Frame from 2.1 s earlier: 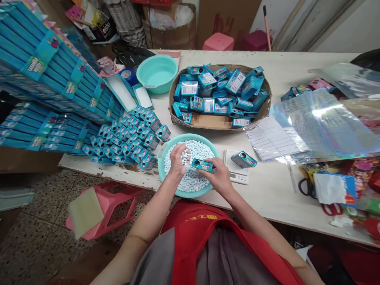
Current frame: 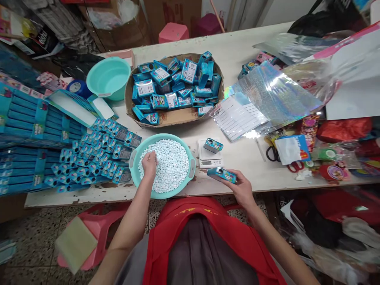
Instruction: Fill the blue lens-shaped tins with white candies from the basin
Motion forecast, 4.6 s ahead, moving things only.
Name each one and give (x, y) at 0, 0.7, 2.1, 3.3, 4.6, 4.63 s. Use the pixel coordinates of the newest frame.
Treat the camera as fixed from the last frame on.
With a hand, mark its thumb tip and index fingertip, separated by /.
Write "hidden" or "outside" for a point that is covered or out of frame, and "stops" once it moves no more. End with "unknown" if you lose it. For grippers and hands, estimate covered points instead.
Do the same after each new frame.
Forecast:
blue candy tin: (222, 175) hidden (242, 167) stops
blue candy tin: (213, 146) (213, 146) (194, 154) (209, 154) (216, 149) (216, 149)
left hand: (155, 151)/(156, 155) (149, 152)/(152, 153) (156, 133)/(165, 146) (168, 146)/(164, 146) (187, 188)/(187, 184) (187, 187)/(187, 183)
right hand: (222, 180)/(226, 171) (224, 154)/(234, 143) (192, 160)/(191, 150) (207, 158)/(207, 150) (192, 159)/(186, 153) (192, 159)/(186, 154)

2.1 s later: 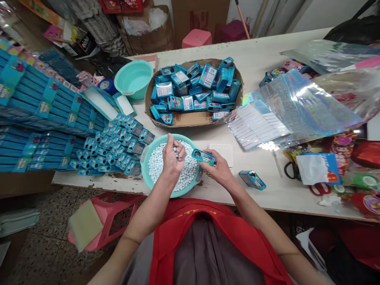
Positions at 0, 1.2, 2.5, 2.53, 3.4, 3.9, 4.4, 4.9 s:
blue candy tin: (204, 157) (220, 159) (227, 155) stops
left hand: (169, 131)/(177, 145) (179, 146)/(176, 145) (192, 191)/(193, 187) (192, 189)/(193, 186) (198, 177)/(198, 176) (195, 181)/(196, 178) (200, 182)/(201, 176) (207, 183)/(206, 183)
right hand: (201, 163)/(201, 153) (217, 163)/(218, 155) (201, 162)/(195, 156) (200, 162)/(195, 157) (201, 178)/(198, 176) (201, 174)/(197, 174) (209, 182)/(206, 181) (215, 185)/(212, 184)

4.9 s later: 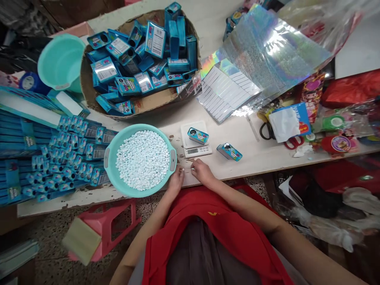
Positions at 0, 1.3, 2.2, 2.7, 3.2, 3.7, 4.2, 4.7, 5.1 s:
blue candy tin: (229, 152) (229, 152) (229, 152) (226, 151) (198, 138) (191, 132) stops
blue candy tin: (198, 135) (164, 145) (110, 133) stops
blue candy tin: (104, 104) (104, 104) (104, 104) (104, 104) (104, 104) (104, 104) (107, 100) (109, 115) (230, 153)
left hand: (185, 170)/(184, 170) (131, 142)/(142, 139) (99, 134)/(92, 132) (104, 131)/(88, 121) (190, 148)/(190, 127) (136, 128)/(134, 118) (121, 99)/(114, 104) (105, 121)/(96, 111) (188, 142)/(189, 130)
right hand: (194, 169)/(191, 169) (153, 151)/(153, 142) (196, 137)/(204, 128) (219, 152)/(232, 144) (187, 141)/(194, 133) (184, 134)/(192, 129) (220, 146)/(227, 140) (186, 163)/(193, 145) (218, 155)/(228, 151)

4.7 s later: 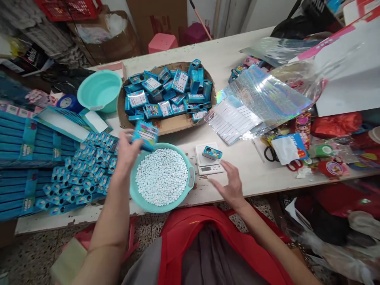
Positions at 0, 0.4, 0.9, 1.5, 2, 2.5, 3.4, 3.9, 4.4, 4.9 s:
blue candy tin: (212, 153) (211, 153) (205, 169) (187, 171) (113, 163) (117, 164) (124, 164) stops
blue candy tin: (145, 135) (244, 173) (240, 170) (240, 170) (240, 170) (241, 167) (182, 169) (165, 174) stops
left hand: (145, 140)/(138, 132) (209, 161)/(209, 150) (200, 166)/(202, 160) (166, 173)/(166, 164) (117, 166)/(110, 160) (133, 165)/(130, 161) (151, 164)/(157, 166) (134, 164)/(138, 164) (131, 160)/(136, 166) (134, 160)/(136, 164)
right hand: (210, 179)/(217, 164) (234, 174)/(242, 171) (208, 178)/(213, 168) (183, 179)/(187, 170) (236, 155)/(242, 147) (238, 166)/(245, 160) (175, 175)/(179, 164) (159, 182)/(158, 174) stops

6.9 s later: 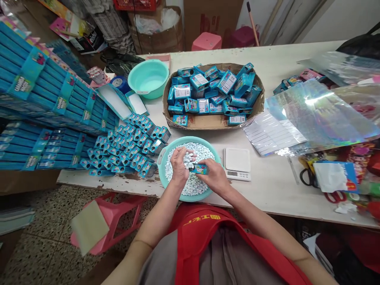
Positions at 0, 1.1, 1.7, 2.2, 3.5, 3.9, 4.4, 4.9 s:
blue candy tin: (198, 169) (199, 164) (200, 160) (209, 158) (246, 158) stops
blue candy tin: (180, 120) (180, 120) (180, 120) (180, 120) (205, 177) (205, 169) (196, 168) (195, 165)
left hand: (185, 147)/(185, 152) (185, 140)/(186, 150) (184, 143)/(185, 149) (180, 120)/(179, 120) (201, 158)/(196, 157) (192, 153)/(190, 156) (183, 146)/(182, 152) (184, 145)/(184, 151)
right hand: (198, 173)/(198, 165) (196, 168)/(197, 161) (201, 165)/(202, 157) (212, 160)/(216, 152) (205, 181)/(210, 173) (204, 174)/(207, 167) (195, 172)/(195, 165) (193, 171)/(195, 163)

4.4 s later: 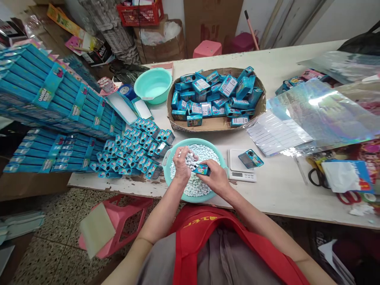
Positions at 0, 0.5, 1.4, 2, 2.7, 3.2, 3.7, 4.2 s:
blue candy tin: (201, 169) (200, 167) (204, 165) (203, 164) (212, 165) (206, 168) (202, 166) (202, 164)
left hand: (188, 146)/(187, 152) (189, 146)/(189, 151) (196, 141)/(195, 147) (199, 141)/(199, 146) (203, 161)/(203, 160) (193, 150)/(192, 153) (191, 143)/(191, 150) (189, 140)/(190, 149)
right hand: (200, 172)/(200, 165) (198, 171)/(200, 163) (201, 167)/(203, 159) (202, 165)/(203, 157) (210, 167)/(215, 159) (205, 170)/(207, 163) (200, 169)/(202, 161) (199, 167)/(202, 160)

